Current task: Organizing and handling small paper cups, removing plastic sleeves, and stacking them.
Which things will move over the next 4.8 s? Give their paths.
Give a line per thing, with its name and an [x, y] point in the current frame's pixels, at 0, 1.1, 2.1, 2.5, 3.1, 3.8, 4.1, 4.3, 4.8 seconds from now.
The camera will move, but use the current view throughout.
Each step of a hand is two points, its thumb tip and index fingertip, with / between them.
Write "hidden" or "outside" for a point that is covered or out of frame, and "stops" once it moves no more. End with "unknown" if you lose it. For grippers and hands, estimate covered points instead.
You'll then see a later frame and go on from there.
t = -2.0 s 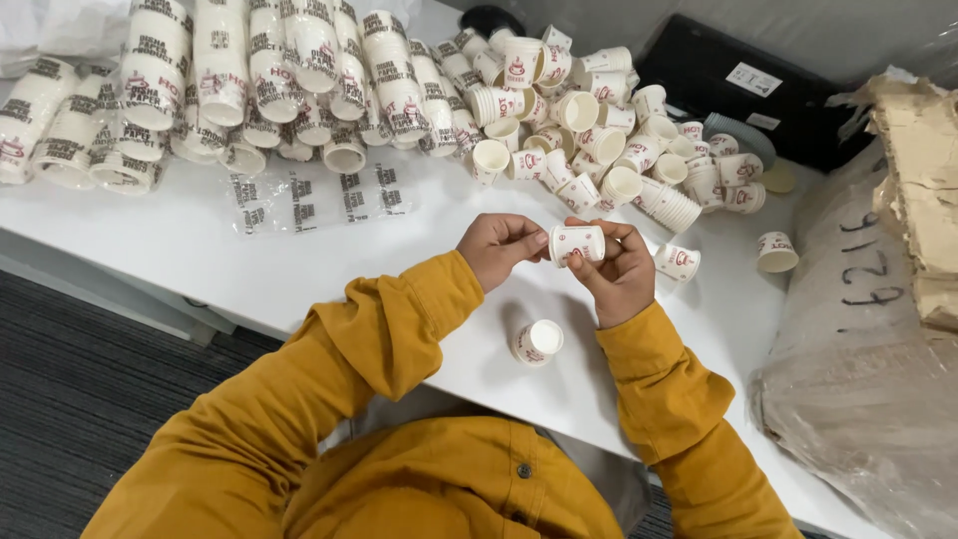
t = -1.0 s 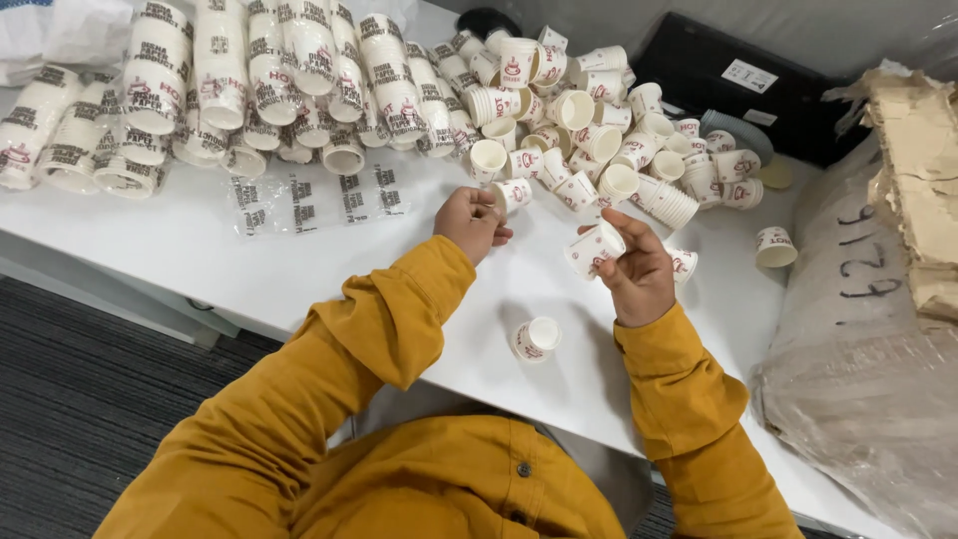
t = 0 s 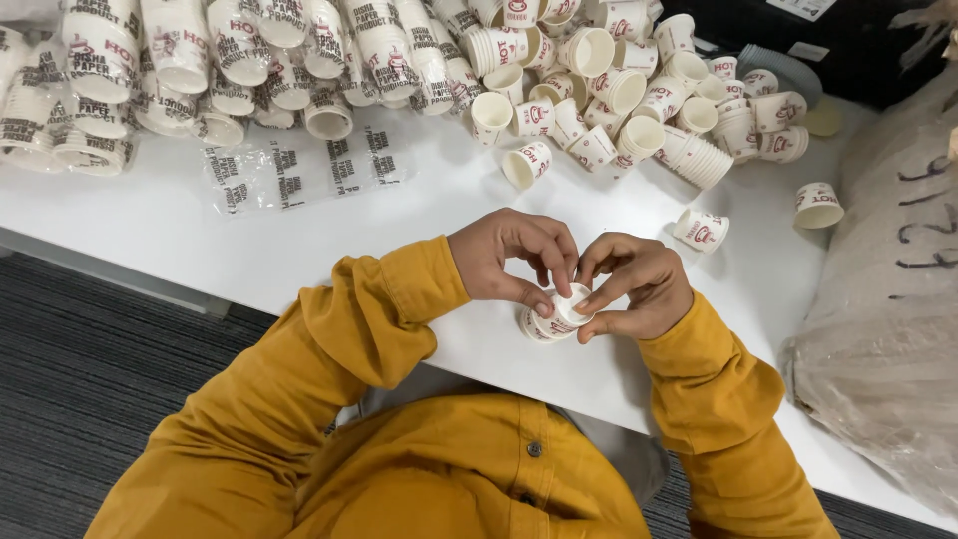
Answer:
white paper cup with red print: [563, 308] [546, 320] [558, 320] [558, 320] hidden hidden hidden hidden hidden
white paper cup with red print: [527, 163] [527, 163] [575, 209] [586, 240] [560, 318] [538, 325] [540, 321] [547, 308] [547, 308]
white paper cup with red print: [700, 231] [700, 231] [700, 231] [700, 231] [700, 231] [700, 231] [700, 231] [700, 231] [655, 203]
left hand: [545, 318]/[561, 296] [524, 325]/[545, 312] [567, 226]/[566, 204] [565, 248]/[568, 223] [538, 321]/[555, 299] [541, 329]/[549, 318] [543, 327]/[551, 314] [547, 267]/[551, 256] [563, 235]/[569, 197]
right hand: [589, 347]/[592, 308] [564, 356]/[568, 330] [581, 242]/[585, 204] [594, 256]/[607, 213] [584, 348]/[577, 304] [565, 348]/[566, 325] [566, 343]/[563, 317] [629, 260]/[635, 232] [627, 221]/[648, 175]

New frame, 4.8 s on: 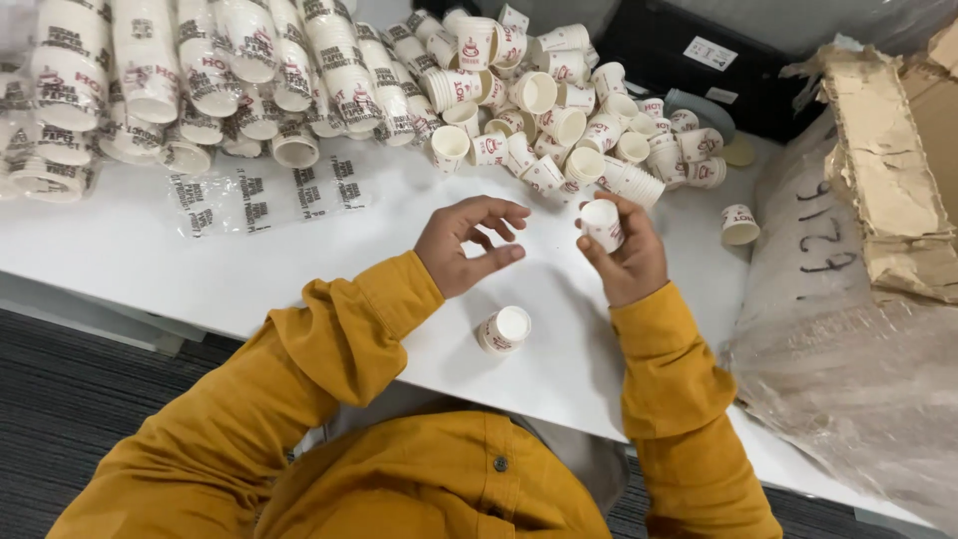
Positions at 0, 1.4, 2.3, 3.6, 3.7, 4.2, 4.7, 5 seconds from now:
white paper cup with red print: [602, 225] [528, 324] [517, 336] stops
white paper cup with red print: [449, 148] [449, 148] [449, 148] [455, 154] [460, 154] [549, 246] [595, 244] [573, 264]
left hand: [519, 255]/[524, 219] [506, 327]/[528, 308] [492, 343]/[507, 337] [467, 211]/[460, 188] [467, 204]/[464, 186] [517, 239]/[520, 226] [485, 213]/[487, 192] [540, 286]/[551, 234]
right hand: [580, 240]/[597, 196] [546, 351]/[549, 313] [534, 370]/[536, 345] [561, 263]/[564, 247] [561, 264]/[565, 247] [545, 267]/[553, 226] [600, 256]/[608, 210] [572, 276]/[590, 240]

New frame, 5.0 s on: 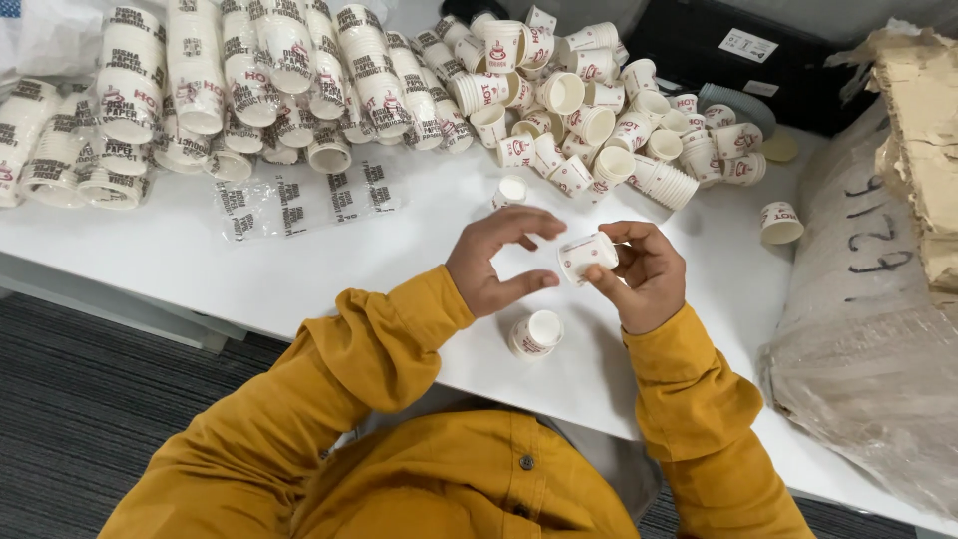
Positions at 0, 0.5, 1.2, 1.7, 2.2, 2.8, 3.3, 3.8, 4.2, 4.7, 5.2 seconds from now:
white paper cup with red print: [587, 258] [571, 295] [554, 315] [547, 314] [552, 317] [547, 323] [543, 325] [543, 325] [543, 325] [543, 325] hidden
white paper cup with red print: [509, 195] [509, 195] [509, 195] [509, 195] [509, 195] [509, 195] [509, 195] [537, 198] [530, 216] [555, 273] [554, 331]
left hand: [554, 282]/[561, 229] [542, 317]/[556, 277] [539, 319]/[560, 287] [530, 362]/[570, 283] [537, 329]/[563, 272] [533, 331]/[540, 317] [514, 239]/[509, 193] [516, 261]/[513, 214] [517, 237]/[519, 200] [535, 291]/[547, 251] [535, 346]/[558, 310]
right hand: [589, 270]/[605, 232] [591, 313]/[589, 263] [570, 347]/[582, 317] [569, 336]/[579, 318] [566, 344]/[571, 325] [559, 348]/[573, 334] [589, 274]/[586, 272] [557, 265]/[571, 225] [550, 249]/[549, 210] [569, 291]/[575, 250] [576, 356]/[582, 316]

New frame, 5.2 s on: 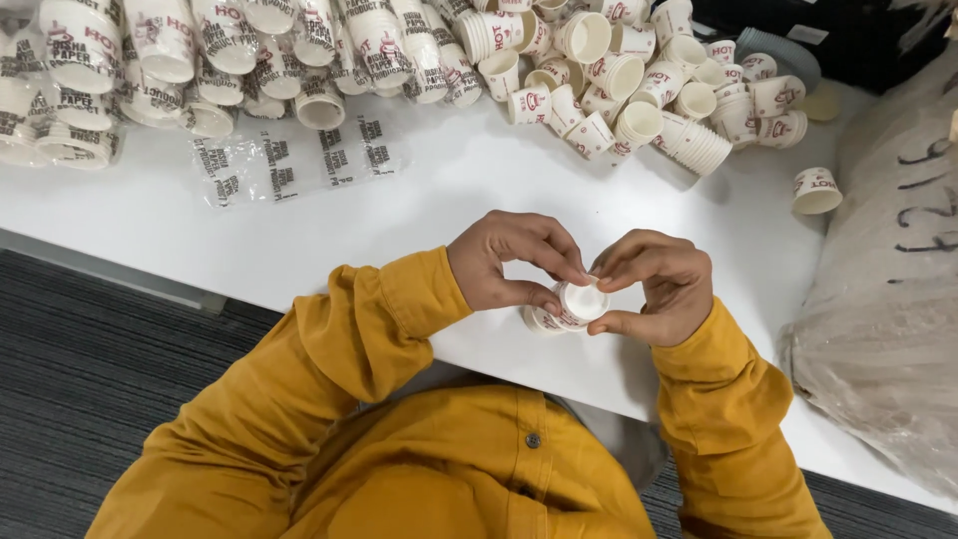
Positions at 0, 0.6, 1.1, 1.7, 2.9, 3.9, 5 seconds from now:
white paper cup with red print: [590, 136] [590, 136] [590, 136] [615, 147] [575, 259] [559, 301] [587, 285]
white paper cup with red print: [528, 105] [528, 105] [528, 105] [528, 105] [528, 105] [528, 105] [627, 157]
left hand: [554, 318]/[584, 282] [548, 326]/[566, 304] [547, 333]/[567, 298] [594, 167]/[614, 137] [552, 273]/[563, 232] [543, 310]/[561, 291] [608, 200]/[587, 153]
right hand: [597, 331]/[609, 290] [586, 344]/[593, 305] [591, 341]/[588, 294] [607, 204]/[635, 157] [589, 277]/[600, 237] [571, 326]/[575, 301] [621, 199]/[630, 149]

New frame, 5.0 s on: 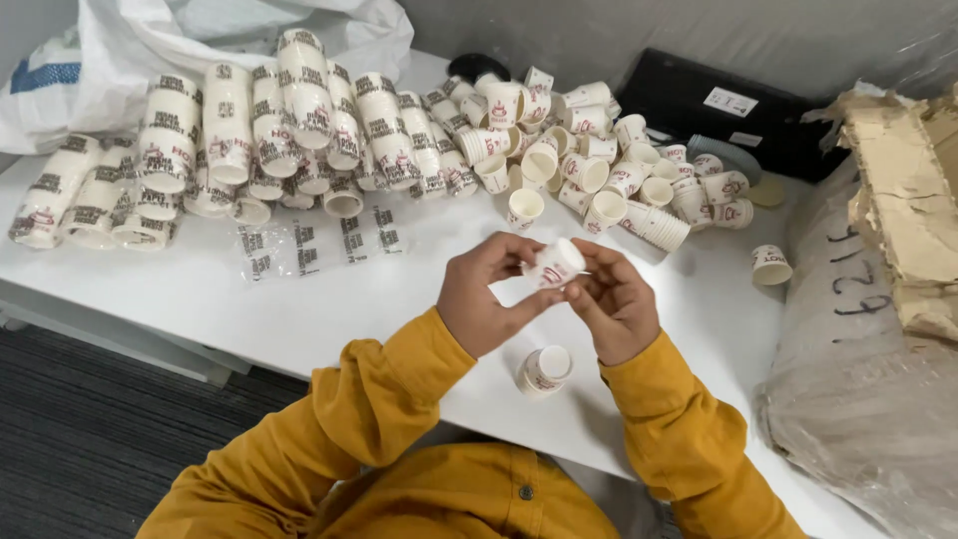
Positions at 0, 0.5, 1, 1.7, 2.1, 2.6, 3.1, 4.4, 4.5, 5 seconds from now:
white paper cup with red print: [557, 264] [541, 360] [518, 377] [537, 353] [537, 353] [537, 353] [537, 353] hidden hidden hidden
white paper cup with red print: [524, 208] [524, 208] [524, 208] [524, 208] [524, 208] [564, 221] [601, 226] [553, 346] [551, 350] [546, 358]
white paper cup with red print: hidden hidden hidden hidden hidden hidden [535, 219] [474, 223] stops
left hand: [556, 292]/[535, 256] [522, 380]/[544, 340] [509, 395]/[523, 360] [494, 365]/[510, 307] [530, 228]/[532, 177] [550, 245]/[555, 239] [531, 235]/[527, 237] [533, 356]/[551, 335] [533, 361]/[549, 338] [530, 370]/[543, 347]
right hand: [569, 290]/[571, 249] [557, 388]/[566, 343] [538, 399]/[540, 355] [557, 378]/[576, 317] [542, 269]/[564, 205] [565, 248]/[585, 203] [608, 237]/[618, 209] [563, 371]/[575, 330] [562, 374]/[574, 334] [553, 384]/[556, 351]

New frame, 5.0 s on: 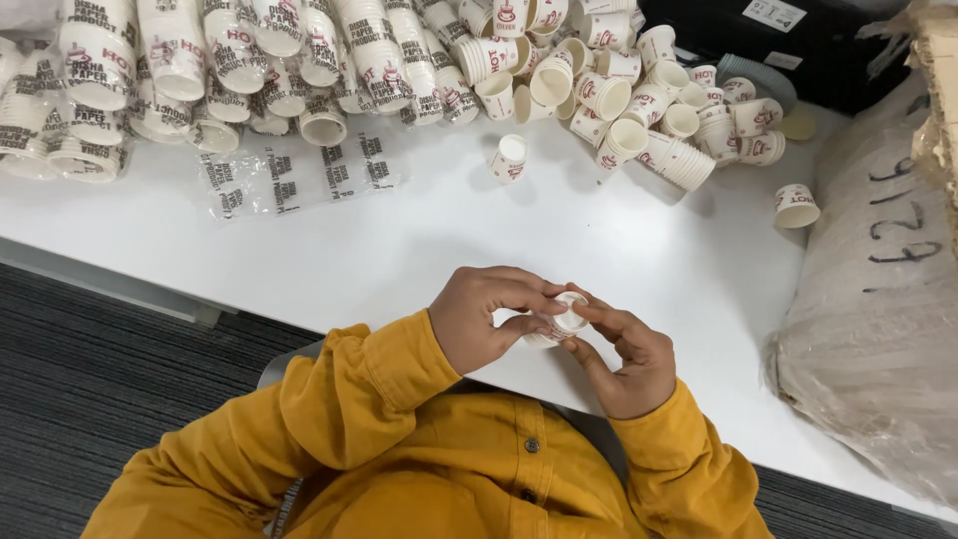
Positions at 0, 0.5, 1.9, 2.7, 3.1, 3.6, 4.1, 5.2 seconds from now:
white paper cup with red print: [509, 157] [509, 157] [561, 315] [555, 321] [567, 329] stops
white paper cup with red print: [623, 144] [623, 144] [623, 144] [623, 144] [623, 144] [611, 179] [583, 180] [624, 331]
left hand: [546, 329]/[563, 306] [535, 217]/[542, 151] [537, 315]/[583, 276] [535, 328]/[571, 300] [535, 241]/[572, 181] [587, 215]/[583, 154] [579, 186]/[572, 151] [578, 293]/[615, 267]
right hand: [569, 343]/[575, 309] [626, 279]/[642, 226] [581, 337]/[597, 293] [568, 349]/[576, 315] [645, 254]/[663, 201] [614, 191]/[601, 187] [607, 200]/[612, 167] [627, 330]/[636, 282]

